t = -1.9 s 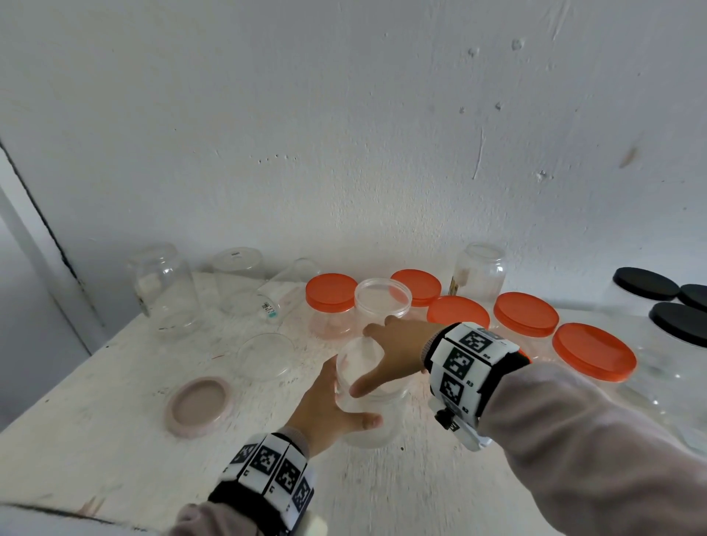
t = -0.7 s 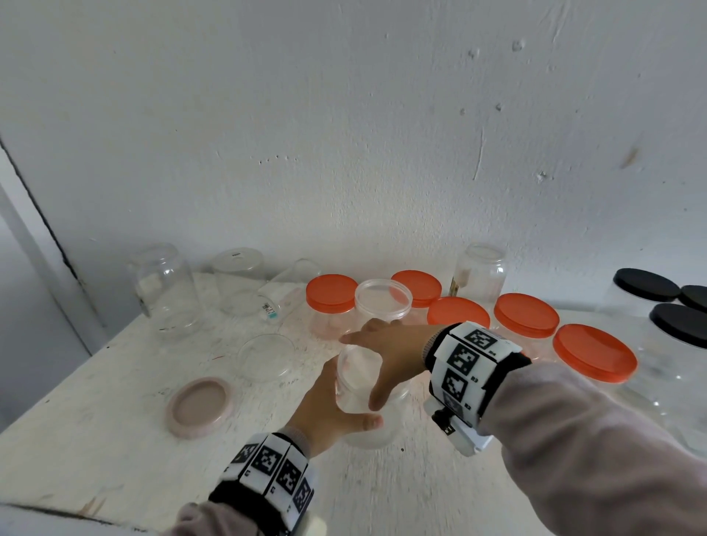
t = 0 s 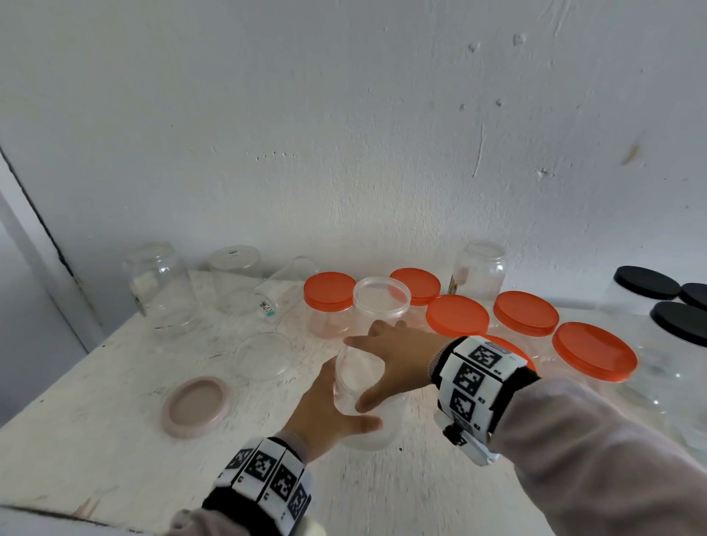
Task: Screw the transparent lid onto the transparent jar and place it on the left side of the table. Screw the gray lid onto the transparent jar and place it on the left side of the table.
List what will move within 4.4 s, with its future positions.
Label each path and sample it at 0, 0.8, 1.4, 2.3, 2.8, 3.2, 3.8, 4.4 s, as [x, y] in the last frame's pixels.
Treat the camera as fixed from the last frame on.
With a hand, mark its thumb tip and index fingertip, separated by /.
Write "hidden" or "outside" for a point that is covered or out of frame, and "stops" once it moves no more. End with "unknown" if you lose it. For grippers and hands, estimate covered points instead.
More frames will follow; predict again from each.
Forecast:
transparent lid: [367, 365] [376, 375] [344, 364] [337, 323] [349, 324] [342, 329] stops
wide transparent jar: [370, 409] [374, 408] [344, 387] [333, 350] [351, 357] [342, 360] stops
gray lid: hidden [552, 415] [552, 415] [552, 415] [552, 415] [552, 415] [569, 418] [572, 434]
clear jar with label: [478, 272] [469, 266] [473, 267] [569, 262] [642, 321] [701, 382] outside outside
left hand: [386, 421]/[355, 353] [382, 426]/[359, 352] [352, 415]/[326, 346] [354, 367]/[318, 320] [368, 368]/[325, 295] [583, 409]/[578, 363] [580, 439]/[554, 389] [631, 448]/[550, 387]
right hand: [354, 408]/[343, 337] [461, 269]/[482, 243] [472, 283]/[495, 247] [566, 272]/[622, 243] [676, 340]/[657, 331] outside outside outside/[666, 461]

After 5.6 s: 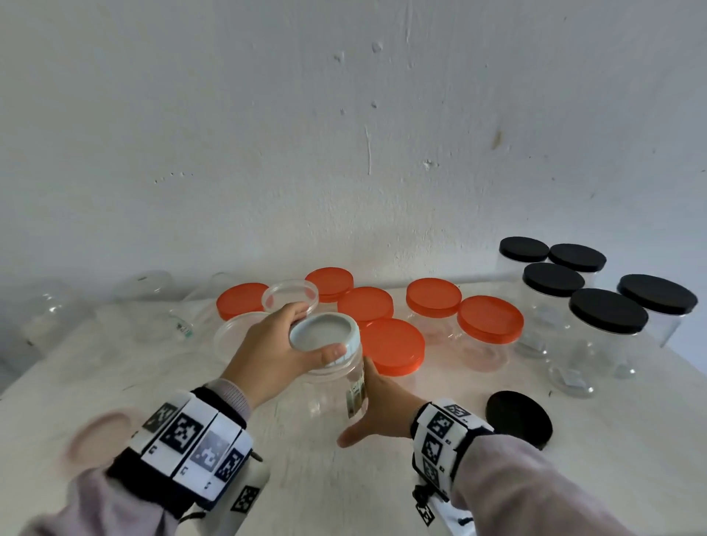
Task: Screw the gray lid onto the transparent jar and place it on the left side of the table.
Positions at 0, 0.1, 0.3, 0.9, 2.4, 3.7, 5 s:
gray lid: [325, 337] [329, 339] [330, 341] [324, 345] [321, 349] [319, 348] [291, 205]
clear jar with label: [335, 387] [336, 389] [335, 392] [329, 397] [333, 398] [333, 397] [283, 236]
pink lid: [102, 440] [102, 440] [102, 440] [102, 440] [102, 440] [102, 440] [123, 438]
left hand: [345, 351]/[315, 296] [349, 355]/[320, 298] [351, 364]/[324, 303] [336, 393]/[303, 314] [345, 405]/[317, 339] [344, 404]/[317, 342] [139, 433]/[127, 399]
right hand: [333, 441]/[346, 356] [327, 430]/[343, 347] [325, 420]/[339, 340] [352, 383]/[353, 317] [296, 380]/[294, 327] [297, 379]/[295, 321] [277, 228]/[289, 183]

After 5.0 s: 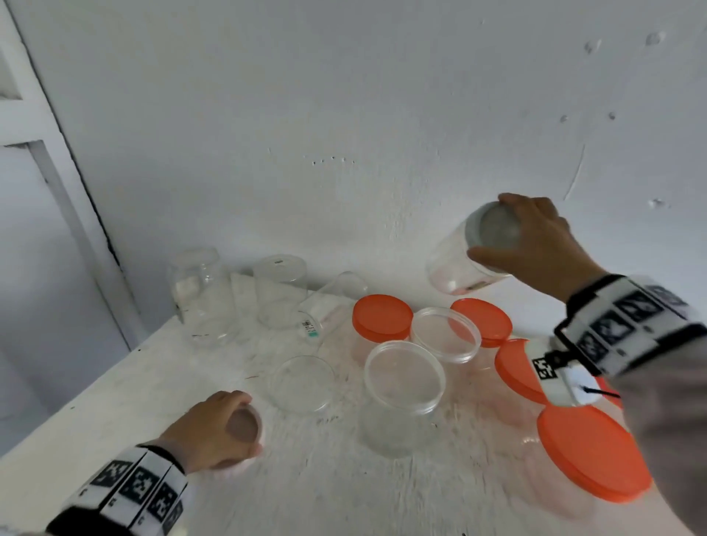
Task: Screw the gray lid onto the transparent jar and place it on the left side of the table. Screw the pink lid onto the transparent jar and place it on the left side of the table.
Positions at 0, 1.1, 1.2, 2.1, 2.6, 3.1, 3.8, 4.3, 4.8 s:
gray lid: [493, 229] [422, 254] [424, 254] [437, 257] stops
clear jar with label: [462, 261] [425, 286] stops
pink lid: [240, 431] [242, 430] [239, 426] [156, 410] [154, 394] [153, 364] [258, 369] [344, 408] [343, 424]
large clear jar with label: [203, 295] [203, 295] [203, 295] [199, 305] [229, 317] [264, 403] [319, 409] [337, 443] [338, 456]
left hand: [266, 444]/[253, 394] [266, 459]/[257, 387] [264, 449]/[252, 382] [195, 420]/[170, 373] [173, 388]/[152, 346] [160, 358]/[133, 323] [292, 382]/[246, 320] [371, 424]/[335, 336] [375, 458]/[330, 335]
right hand: [471, 254]/[495, 199] [411, 272]/[425, 257] [391, 267]/[405, 249] [186, 311]/[202, 268] [223, 351]/[252, 287] [263, 460]/[299, 393] [306, 520]/[334, 407] [321, 497]/[349, 389] [325, 503]/[350, 385]

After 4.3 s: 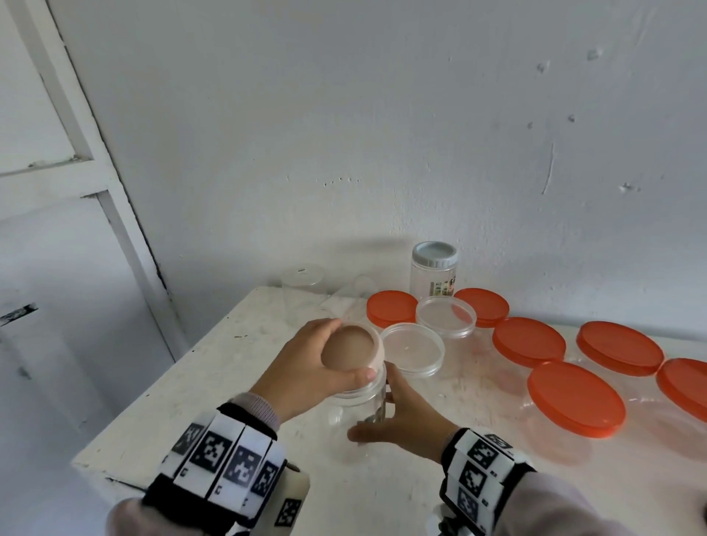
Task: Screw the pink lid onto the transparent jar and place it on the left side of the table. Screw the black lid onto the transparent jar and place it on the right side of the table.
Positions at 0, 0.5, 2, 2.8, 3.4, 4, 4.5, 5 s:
pink lid: [352, 350] [350, 360] [346, 365] [347, 366] [347, 368] [322, 360] [209, 322] [202, 311]
large clear jar with label: [357, 403] [357, 410] [355, 417] [355, 415] [355, 416] [327, 406] [223, 362] [216, 350]
left hand: [375, 368]/[346, 312] [379, 390]/[342, 312] [366, 415]/[335, 349] [367, 417]/[335, 344] [366, 416]/[336, 352] [338, 412]/[310, 346] [228, 352]/[196, 316] [224, 334]/[185, 304]
right hand: [344, 432]/[362, 356] [347, 436]/[362, 354] [341, 393]/[309, 339] [328, 393]/[314, 337] [328, 395]/[313, 337] [326, 352]/[330, 317] [302, 311]/[326, 306] [327, 297]/[359, 308]

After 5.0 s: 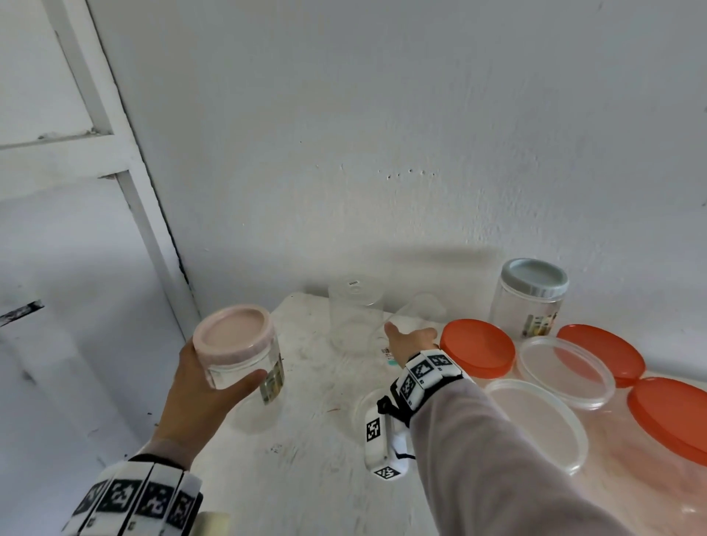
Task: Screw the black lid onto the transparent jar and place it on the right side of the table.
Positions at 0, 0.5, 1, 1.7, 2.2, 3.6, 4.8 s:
tall slim transparent jar: [412, 323] [414, 337] [458, 320] outside outside outside outside
left hand: [264, 376]/[213, 327] [287, 360]/[224, 305] [409, 424]/[391, 374] [462, 399]/[455, 370] outside outside outside
right hand: [390, 324]/[427, 339] [396, 325]/[412, 348] [457, 315]/[442, 326] outside outside outside outside/[679, 480]

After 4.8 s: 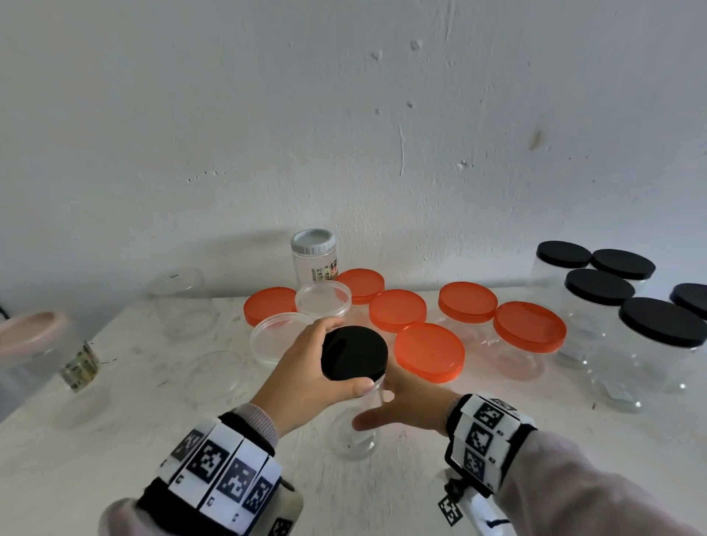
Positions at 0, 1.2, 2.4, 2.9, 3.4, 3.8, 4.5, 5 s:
black lid: [355, 354] [341, 362] stops
left hand: [373, 381]/[348, 314] [369, 413]/[340, 353] [370, 411]/[343, 353] stops
right hand: [346, 425]/[354, 339] [338, 395]/[322, 340] [331, 395]/[321, 348] [319, 391]/[331, 350] [322, 394]/[334, 351] [333, 398]/[310, 343] [324, 392]/[322, 347] [344, 400]/[311, 345]

